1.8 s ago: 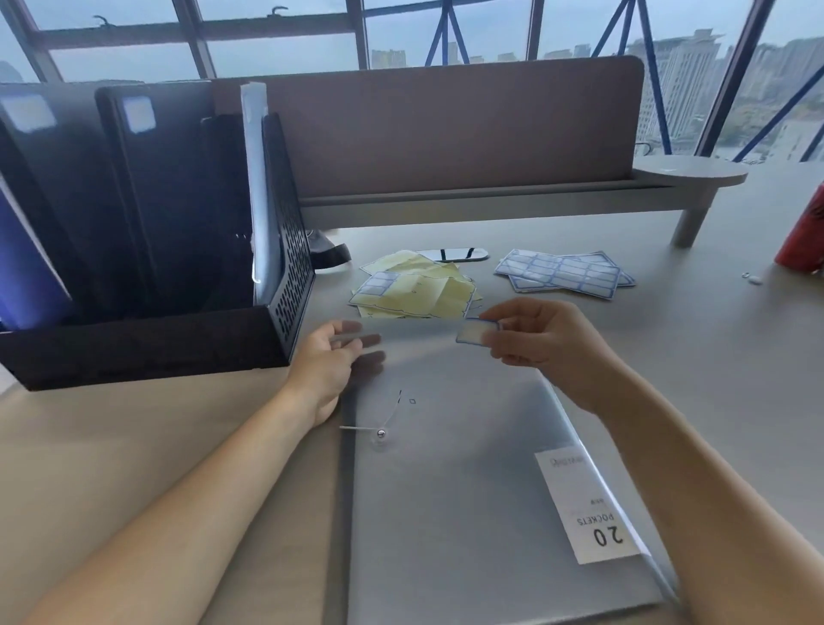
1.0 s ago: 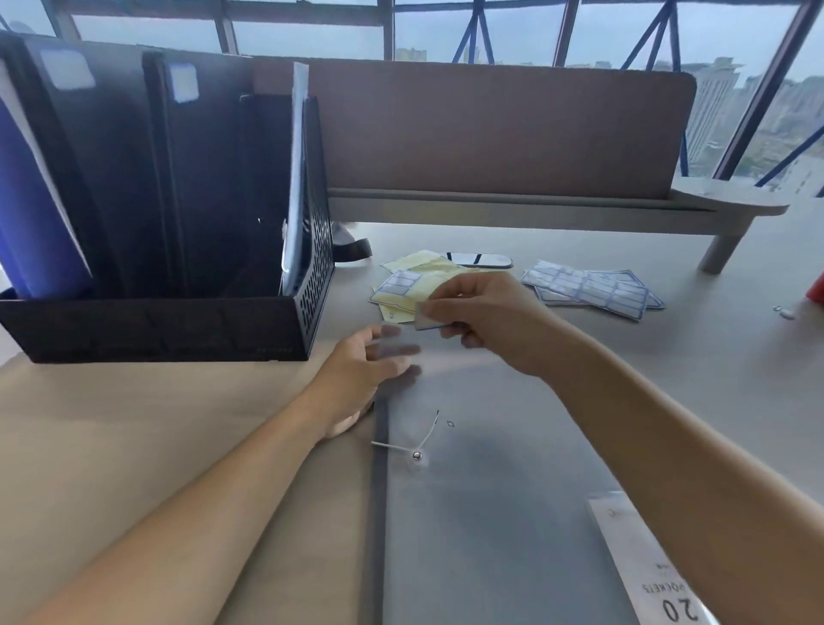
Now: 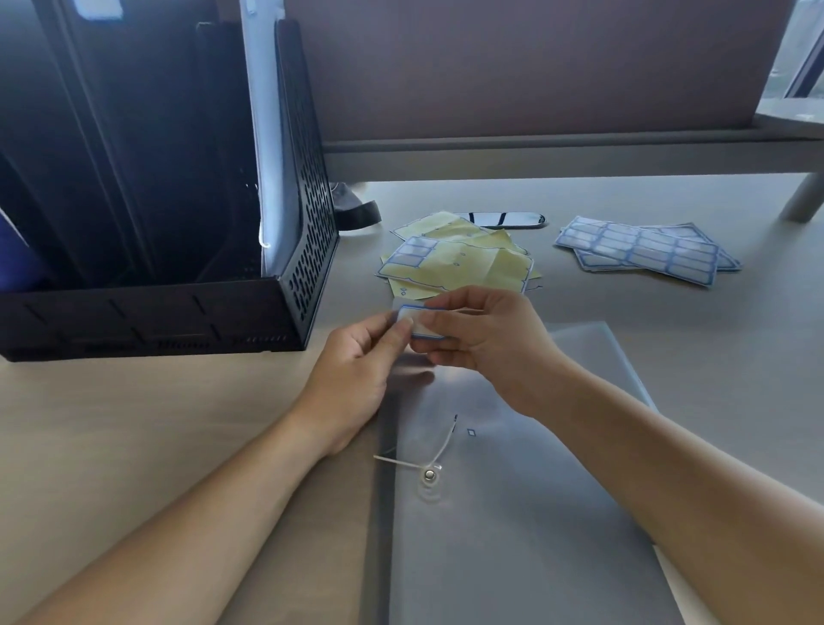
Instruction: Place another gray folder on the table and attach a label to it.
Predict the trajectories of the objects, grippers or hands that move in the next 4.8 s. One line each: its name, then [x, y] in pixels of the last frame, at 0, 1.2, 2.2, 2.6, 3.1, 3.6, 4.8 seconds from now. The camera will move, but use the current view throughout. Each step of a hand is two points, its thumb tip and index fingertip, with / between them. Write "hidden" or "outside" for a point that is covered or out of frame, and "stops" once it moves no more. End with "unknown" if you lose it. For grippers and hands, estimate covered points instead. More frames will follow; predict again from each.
left hand: [410, 322]/[437, 320] [405, 323]/[434, 328] [408, 328]/[436, 327] [409, 324]/[437, 326] [404, 305]/[434, 329] [393, 304]/[417, 343] [406, 300]/[422, 340]

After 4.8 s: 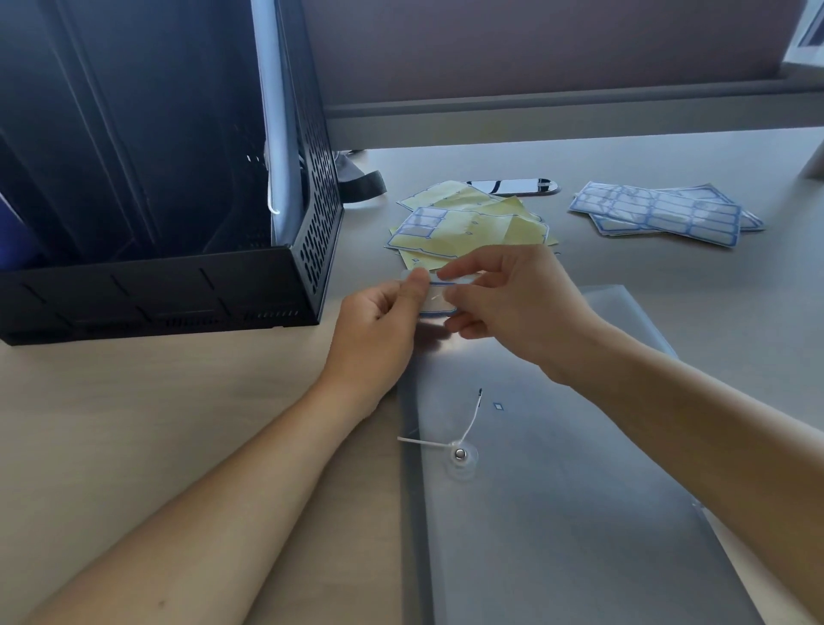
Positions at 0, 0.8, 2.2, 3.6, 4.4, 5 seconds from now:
left hand: [427, 265]/[442, 308] [427, 285]/[443, 319] [441, 293]/[450, 316] [436, 294]/[452, 303] [447, 294]/[457, 306] [450, 295]/[453, 300]
right hand: [452, 292]/[440, 277] [443, 292]/[439, 276] [446, 297]/[451, 288] [457, 280]/[460, 287] [451, 286]/[446, 289] [437, 284]/[439, 303]

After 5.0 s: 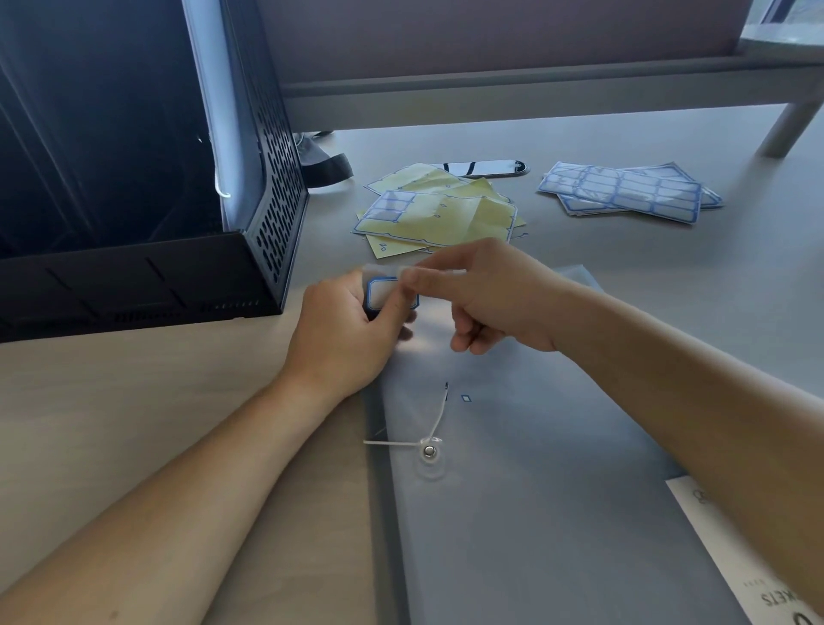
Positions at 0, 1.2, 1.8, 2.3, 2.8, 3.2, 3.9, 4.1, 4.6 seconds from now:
gray translucent folder with 20 pockets tag: [530, 451] [531, 446] [533, 445] [545, 439] stops
small blue-bordered white label: [390, 294] [406, 295] [410, 292] [381, 298] [382, 304] [382, 306] [382, 298] [377, 290] [376, 288]
tiny blue label scrap: [465, 397] [465, 397] [465, 397] [465, 397] [465, 397] [455, 402] [489, 288] [466, 238] hidden
left hand: [413, 279]/[416, 283] [383, 259]/[389, 302] [395, 275]/[394, 314] [382, 275]/[390, 304] [387, 277]/[377, 306] [386, 277]/[381, 305] [385, 277]/[381, 303] [385, 277]/[383, 301] [385, 276]/[378, 309]
right hand: [398, 267]/[402, 287] [401, 305]/[433, 300] [416, 269]/[432, 295] [471, 371]/[466, 365] [486, 386]/[457, 391] [467, 391]/[453, 377] [493, 283]/[496, 295] [475, 236]/[472, 248] [474, 243]/[470, 248]

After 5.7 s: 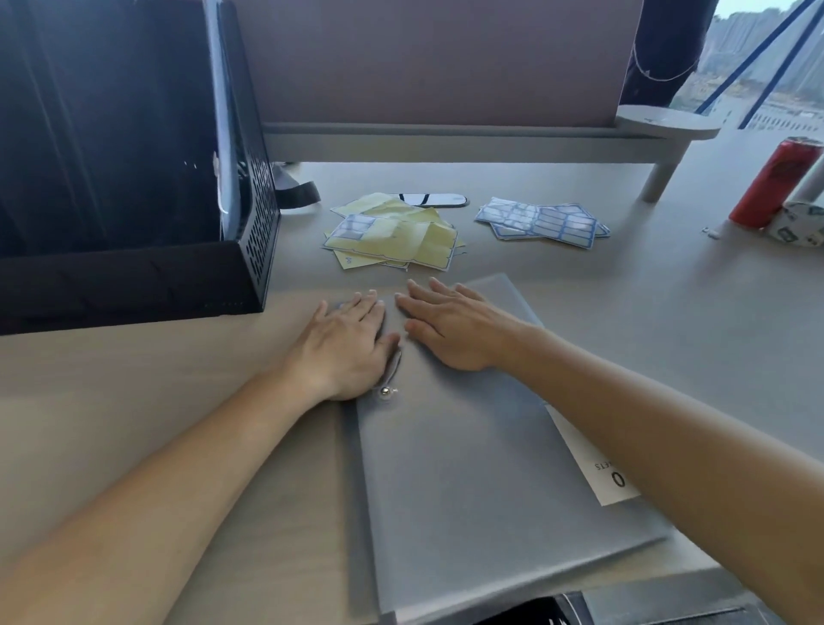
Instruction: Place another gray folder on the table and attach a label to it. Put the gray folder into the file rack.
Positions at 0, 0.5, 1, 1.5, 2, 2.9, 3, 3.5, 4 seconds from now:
gray translucent folder with 20 pockets tag: [474, 419] [470, 399] [451, 399] [411, 187] [443, 177] [402, 122] [379, 87] outside [151, 71]
small blue-bordered white label: hidden [357, 324] [357, 324] outside hidden hidden hidden hidden outside
gray translucent folder: [224, 122] [224, 122] [224, 122] [224, 122] [224, 122] [179, 57] [160, 66] [100, 94] [81, 84]
left hand: [395, 328]/[380, 293] [394, 350]/[352, 332] [351, 359]/[315, 317] [309, 134]/[282, 52] [458, 184]/[478, 103] [222, 82]/[185, 34] [188, 113]/[162, 69] [92, 181]/[69, 91] [105, 237]/[90, 153]
right hand: [409, 316]/[397, 288] [487, 328]/[512, 305] [500, 334]/[502, 326] [386, 225]/[398, 154] [428, 232]/[394, 160] [432, 163]/[432, 168] [414, 130]/[412, 129] outside [131, 142]/[137, 91]

